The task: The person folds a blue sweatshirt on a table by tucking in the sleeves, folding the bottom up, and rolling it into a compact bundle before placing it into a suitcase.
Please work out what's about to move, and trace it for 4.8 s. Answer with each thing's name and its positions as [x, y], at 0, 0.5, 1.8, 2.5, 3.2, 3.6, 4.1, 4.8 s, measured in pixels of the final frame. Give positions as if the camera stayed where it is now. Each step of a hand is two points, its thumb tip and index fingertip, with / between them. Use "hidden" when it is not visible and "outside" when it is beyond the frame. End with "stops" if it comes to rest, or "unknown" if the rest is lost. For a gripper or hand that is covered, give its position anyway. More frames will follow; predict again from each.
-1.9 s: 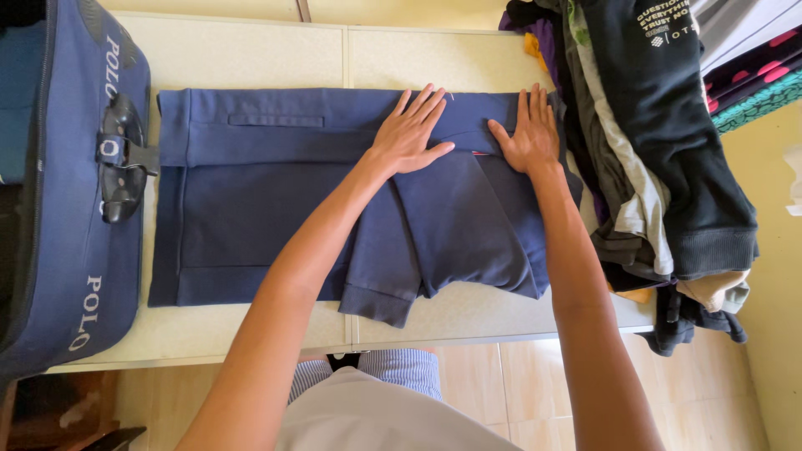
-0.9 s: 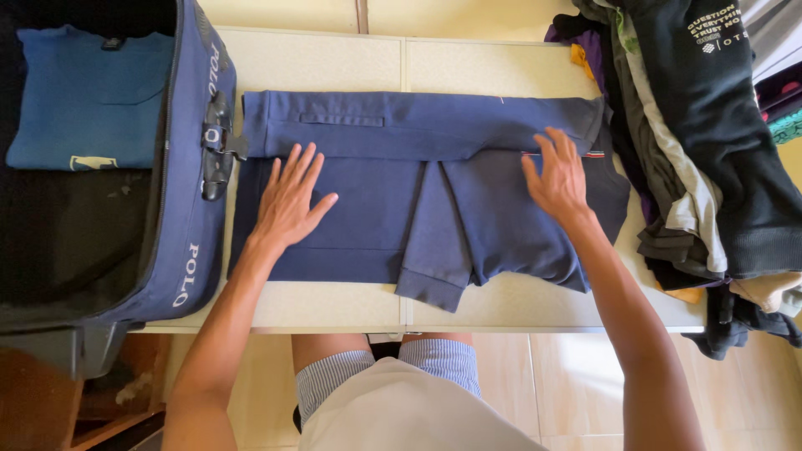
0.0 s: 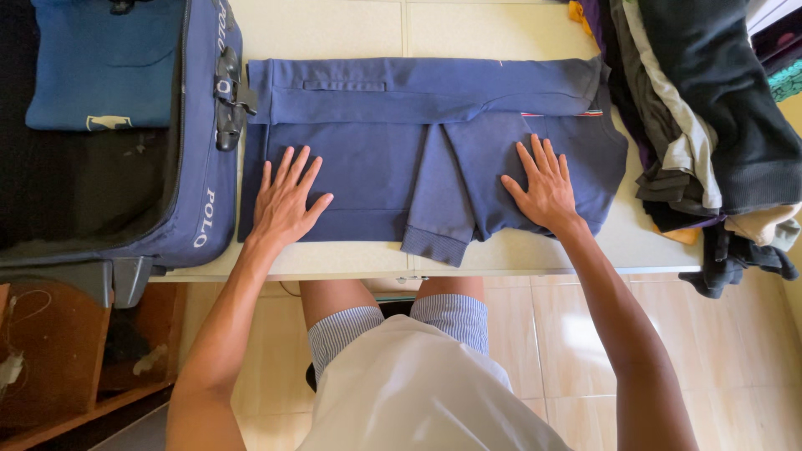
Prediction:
navy blue sweatshirt: [432, 153] [432, 153] [437, 159] [434, 140] [431, 121] [432, 120] [437, 132] [437, 132]
left hand: [331, 196]/[317, 157] [325, 209]/[316, 178] [287, 239]/[296, 233] [282, 181]/[282, 183] [288, 112]/[289, 113] [294, 108]/[294, 103] [321, 143]/[301, 110] [327, 145]/[306, 111]
right hand: [505, 179]/[522, 142] [508, 187]/[522, 159] [560, 233]/[552, 225] [575, 181]/[566, 182] [565, 120]/[564, 122] [548, 120]/[547, 114] [444, 166]/[447, 119] [524, 160]/[547, 117]

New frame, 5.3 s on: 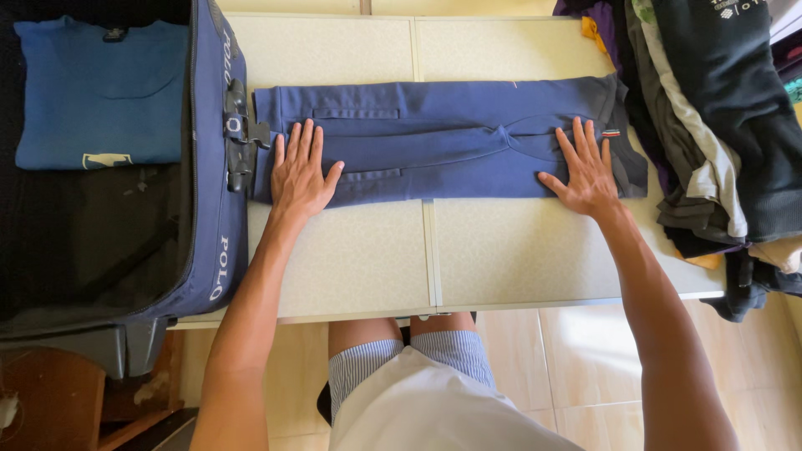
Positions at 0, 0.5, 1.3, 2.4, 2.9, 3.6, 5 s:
left hand: [340, 163]/[316, 126] [340, 173]/[317, 135] [340, 187]/[309, 148] [459, 148]/[429, 97] [472, 145]/[449, 95] [473, 146]/[450, 93] [531, 191]/[525, 141]
right hand: [539, 176]/[562, 129] [540, 187]/[563, 144] [467, 200]/[484, 144] [547, 142]/[561, 117] [522, 136]/[538, 99] [484, 151]/[495, 115] [594, 164]/[613, 135]

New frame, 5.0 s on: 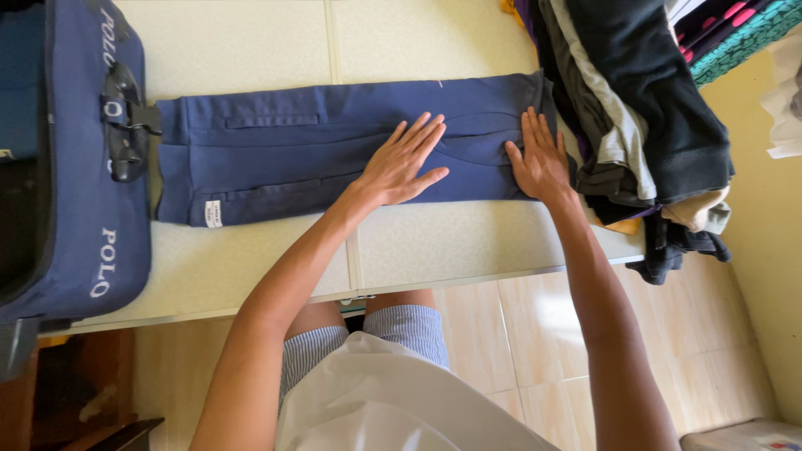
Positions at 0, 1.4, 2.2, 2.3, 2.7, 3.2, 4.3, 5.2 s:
left hand: [447, 173]/[440, 122] [267, 178]/[222, 130] [271, 175]/[228, 128] [272, 175]/[228, 128] [261, 165]/[231, 128] [261, 166]/[232, 128] [337, 155]/[328, 118] [251, 175]/[222, 135]
right hand: [510, 142]/[527, 112] [367, 175]/[374, 122] [484, 138]/[516, 105] [484, 134]/[517, 103] [388, 131]/[401, 88] [470, 113]/[490, 78] [453, 144]/[470, 105] [490, 141]/[507, 107]

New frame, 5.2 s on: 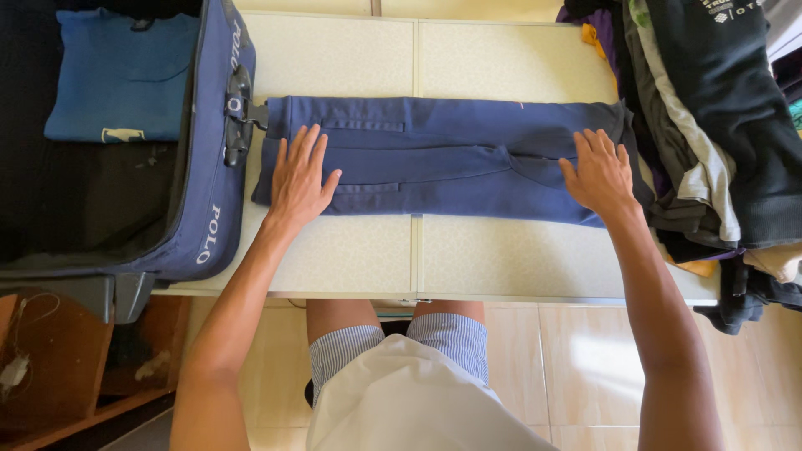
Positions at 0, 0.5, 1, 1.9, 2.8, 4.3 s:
left hand: [339, 172]/[320, 135] [310, 180]/[272, 150] [304, 168]/[254, 141] [280, 155]/[252, 143] [282, 153]/[235, 141] [278, 154]/[262, 145]
right hand: [562, 162]/[582, 132] [494, 141]/[496, 116] [415, 117]/[417, 98] [309, 141]/[299, 126] [309, 140]/[304, 132] [310, 140]/[303, 131]

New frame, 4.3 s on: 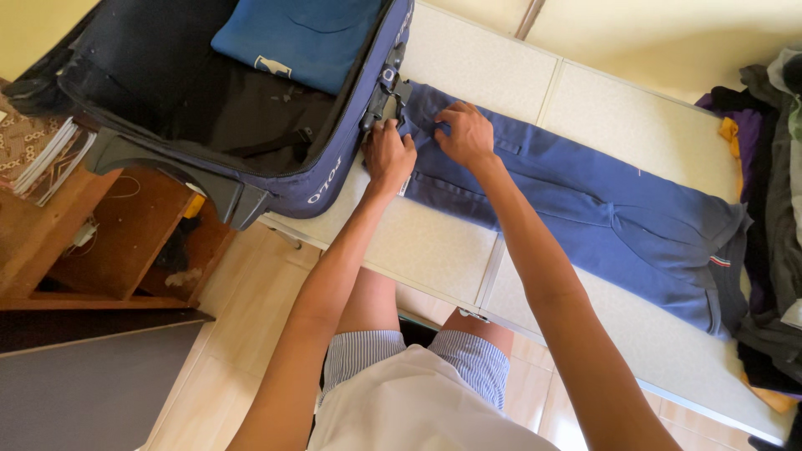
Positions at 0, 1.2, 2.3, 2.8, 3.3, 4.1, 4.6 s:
navy blue sweatshirt: [554, 195] [560, 198] [583, 200] [595, 207] [606, 206] [618, 214] [620, 216]
left hand: [408, 136]/[395, 123] [448, 145]/[447, 120] [483, 196]/[491, 150] [516, 208]/[532, 169] [500, 225]/[519, 175] [538, 229]/[558, 201] [559, 235]/[566, 204]
right hand: [440, 133]/[437, 123] [452, 119]/[451, 117] [500, 139]/[497, 129] [536, 156]/[535, 145] [564, 164]/[563, 153] [601, 175]/[596, 170] [613, 188]/[630, 173]

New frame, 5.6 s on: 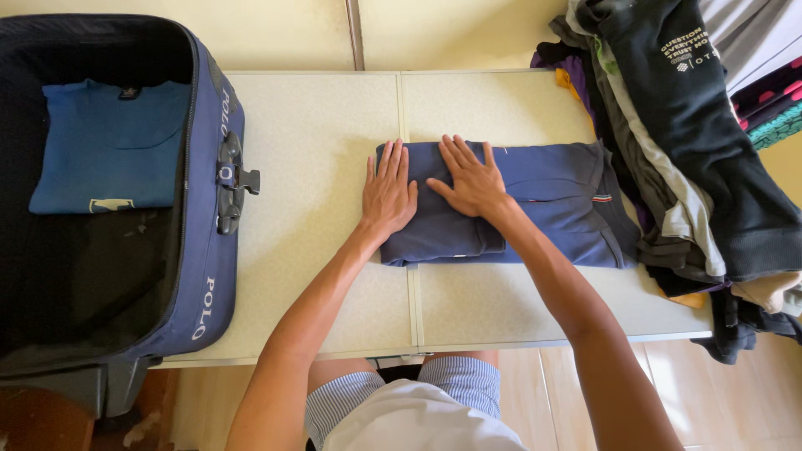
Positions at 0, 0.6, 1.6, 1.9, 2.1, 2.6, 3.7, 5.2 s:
navy blue sweatshirt: [506, 203] [506, 203] [506, 203] [506, 203] [506, 203] [506, 203] [506, 203] [480, 205]
left hand: [414, 185]/[402, 147] [413, 181]/[401, 146] [457, 224]/[450, 185] [431, 241]/[411, 193] [411, 236]/[383, 191] [409, 201]/[384, 162] [407, 231]/[393, 193] [367, 177]/[348, 171]
right hand: [429, 183]/[444, 142] [420, 215]/[427, 176] [474, 218]/[481, 182] [474, 217]/[482, 182] [473, 217]/[482, 183] [407, 176]/[408, 144] [438, 229]/[440, 193] [436, 201]/[449, 171]

